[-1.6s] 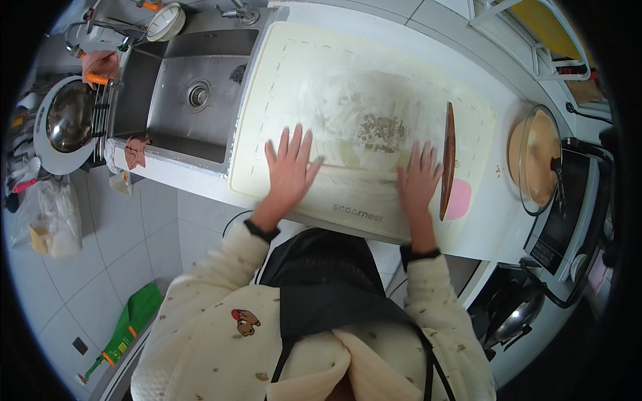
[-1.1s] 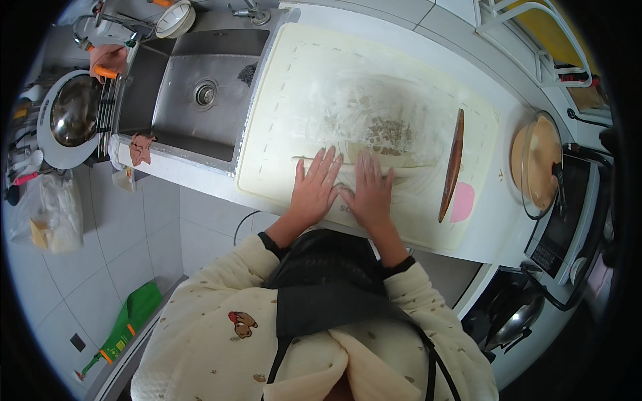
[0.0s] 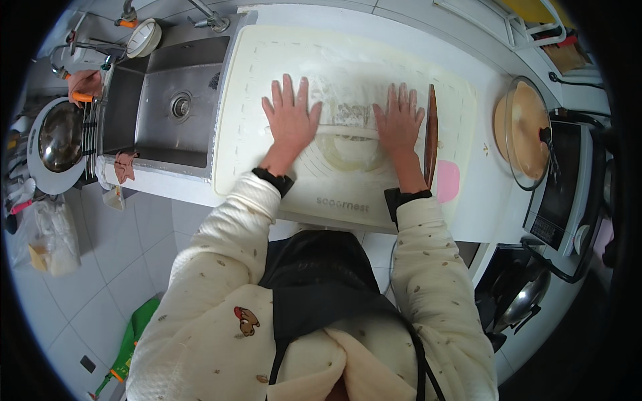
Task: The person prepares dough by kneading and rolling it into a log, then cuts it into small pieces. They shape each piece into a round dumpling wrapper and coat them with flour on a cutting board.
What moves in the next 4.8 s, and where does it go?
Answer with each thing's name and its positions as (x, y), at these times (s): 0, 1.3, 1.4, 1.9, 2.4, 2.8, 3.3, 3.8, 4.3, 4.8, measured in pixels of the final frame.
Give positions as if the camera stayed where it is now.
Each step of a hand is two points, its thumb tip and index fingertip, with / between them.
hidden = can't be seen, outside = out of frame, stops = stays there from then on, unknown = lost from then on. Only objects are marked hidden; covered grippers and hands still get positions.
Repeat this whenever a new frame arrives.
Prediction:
white dough log: (345, 131) (349, 71) (347, 72) (342, 143) (343, 143) (344, 135) (348, 145) (352, 145) (337, 139) (323, 147)
tapered wooden rolling pin: (431, 138) (431, 138) (431, 138) (431, 138) (431, 138) (431, 138) (431, 138) (431, 138) (435, 123) (438, 98)
left hand: (318, 110)/(305, 85) (338, 68)/(324, 50) (338, 78)/(324, 53) (354, 142)/(350, 111) (325, 129)/(308, 105) (312, 116)/(295, 94) (310, 145)/(301, 124) (335, 126)/(359, 131) (290, 155)/(287, 139) (287, 169)/(281, 151)
right hand: (373, 113)/(392, 91) (372, 75)/(384, 55) (368, 87)/(380, 65) (348, 134)/(358, 106) (363, 142)/(376, 116) (372, 128)/(388, 104) (380, 125)/(401, 102) (334, 153)/(345, 128) (428, 154)/(437, 136) (443, 159)/(460, 147)

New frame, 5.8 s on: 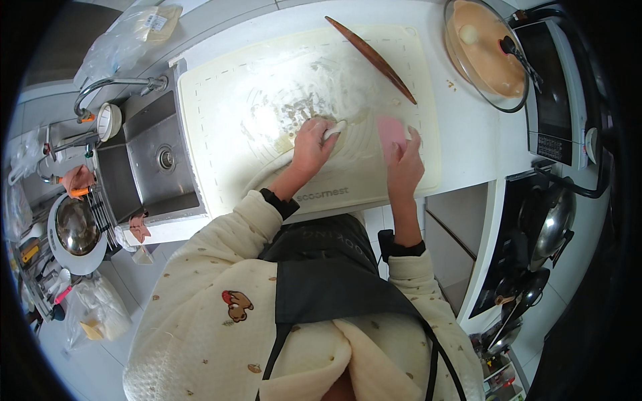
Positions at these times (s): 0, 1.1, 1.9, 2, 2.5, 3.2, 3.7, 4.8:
white dough log: (291, 154) (288, 157) (282, 162) (281, 161) (279, 162) (279, 166) (279, 166) (271, 170)
pink plastic dough scraper: (392, 138) (346, 137) (349, 128) (343, 134) (334, 136) (330, 127) (330, 143) (321, 139)
left hand: (336, 134)/(331, 128) (335, 137)/(337, 127) (326, 138)/(327, 127) (324, 133)/(323, 125) (322, 131)/(322, 124) (321, 133)/(318, 126) (321, 141)/(321, 134) (312, 137)/(311, 133)
right hand: (392, 144)/(406, 137) (351, 152)/(353, 142) (355, 142)/(351, 130) (350, 151)/(349, 140) (342, 153)/(342, 146) (339, 138)/(340, 135) (339, 156)/(339, 153) (330, 155)/(329, 151)

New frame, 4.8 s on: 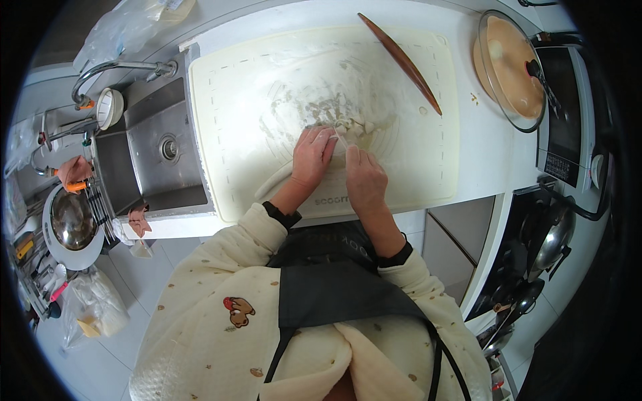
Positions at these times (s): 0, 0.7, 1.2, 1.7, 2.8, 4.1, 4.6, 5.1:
white dough log: (288, 169) (288, 171) (288, 172) (281, 174) (281, 178) (273, 182) stops
pink plastic dough scraper: (344, 142) (348, 141) (338, 144) (342, 140) (330, 153) (319, 151) (325, 139) (318, 160)
left hand: (334, 139)/(333, 133) (332, 147)/(329, 140) (334, 149)/(334, 141) (322, 145)/(319, 135) (322, 154)/(319, 148) (311, 149)/(309, 144) (308, 154)/(305, 149) (312, 161)/(311, 154)
right hand: (352, 159)/(351, 155) (353, 158)/(353, 155) (347, 160)/(346, 153) (351, 158)/(348, 149) (341, 167)/(341, 164) (329, 165)/(329, 164) (332, 154)/(330, 146) (331, 176)/(330, 172)

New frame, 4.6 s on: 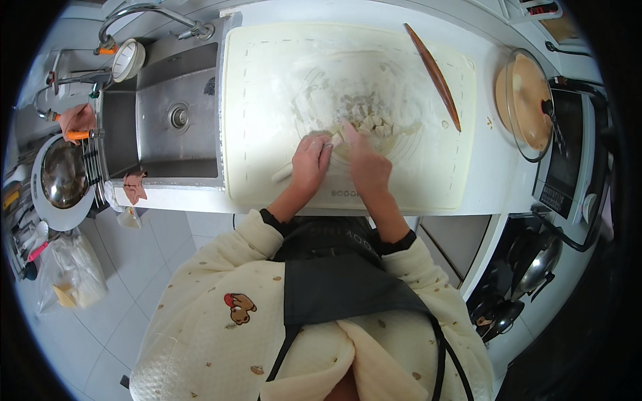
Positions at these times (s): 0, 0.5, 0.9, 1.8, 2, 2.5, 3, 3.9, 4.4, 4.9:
white dough log: (289, 169) (289, 171) (290, 170) (282, 173) (282, 172) (281, 178) (281, 178) (311, 153) (306, 149) (309, 162)
pink plastic dough scraper: (349, 133) (340, 151) (336, 145) (331, 147) (326, 140) (330, 159) (328, 153) (319, 155) (313, 144) (317, 163)
left hand: (330, 145)/(328, 139) (332, 152)/(334, 145) (333, 154)/(335, 146) (323, 149)/(323, 141) (323, 147)/(321, 140) (320, 158)/(319, 151) (322, 158)/(322, 152) (311, 154)/(310, 149) (305, 154)/(302, 149) (310, 162)/(309, 158)
right hand: (354, 149)/(353, 141) (351, 169)/(350, 166) (345, 159)/(343, 147) (339, 161)/(340, 161) (335, 155)/(332, 145) (338, 175)/(339, 174) (338, 169)/(338, 167) (328, 169)/(327, 165) (326, 158)/(319, 141) (329, 178)/(328, 176)

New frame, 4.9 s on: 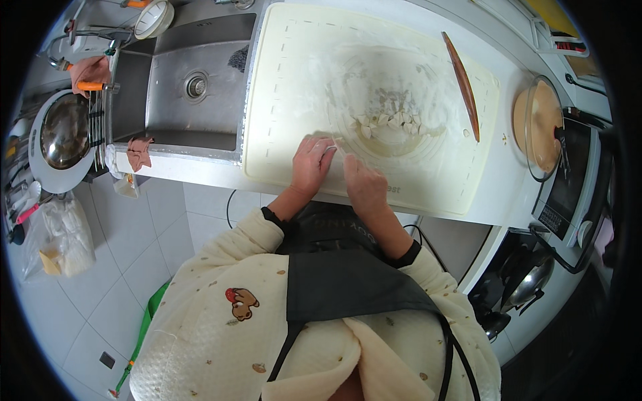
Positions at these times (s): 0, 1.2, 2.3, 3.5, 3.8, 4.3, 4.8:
white dough log: (332, 147) (323, 144) (322, 153) (312, 152) (311, 150) (312, 164) (310, 162)
pink plastic dough scraper: (341, 149) (331, 148) (328, 155) (317, 149) (320, 143) (322, 165) (319, 154)
left hand: (332, 148)/(332, 143) (322, 147)/(321, 140) (322, 156)/(322, 149) (312, 153)/(312, 148) (307, 155)/(305, 150) (313, 164)/(312, 158) (311, 166)/(308, 158)
right hand: (350, 167)/(350, 164) (341, 164)/(341, 162) (340, 171)/(338, 168) (329, 164)/(328, 160) (331, 156)/(331, 155) (334, 181)/(332, 177) (329, 161)/(332, 160)

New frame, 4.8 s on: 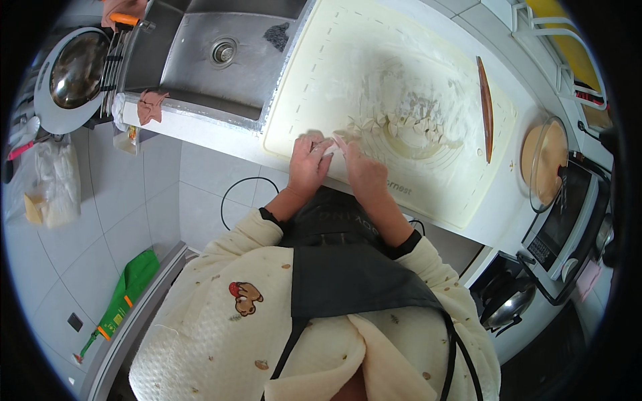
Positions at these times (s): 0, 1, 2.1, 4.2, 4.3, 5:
tapered wooden rolling pin: (487, 108) (487, 108) (487, 108) (490, 111) (489, 110) (500, 129)
pink plastic dough scraper: (340, 143) (326, 143) (335, 160) (443, 184) (443, 184) hidden
small white dough piece: hidden hidden hidden (356, 144) (370, 146) (439, 179)
left hand: (330, 153)/(329, 144) (324, 150)/(322, 143) (326, 158)/(325, 152) (356, 149)/(358, 141) (370, 151)/(372, 142) (437, 181)/(440, 174)
right hand: (349, 151)/(351, 152) (337, 155)/(331, 139) (346, 175)/(346, 175) (466, 150)/(471, 142) (467, 146)/(470, 137) (439, 180)/(435, 171)

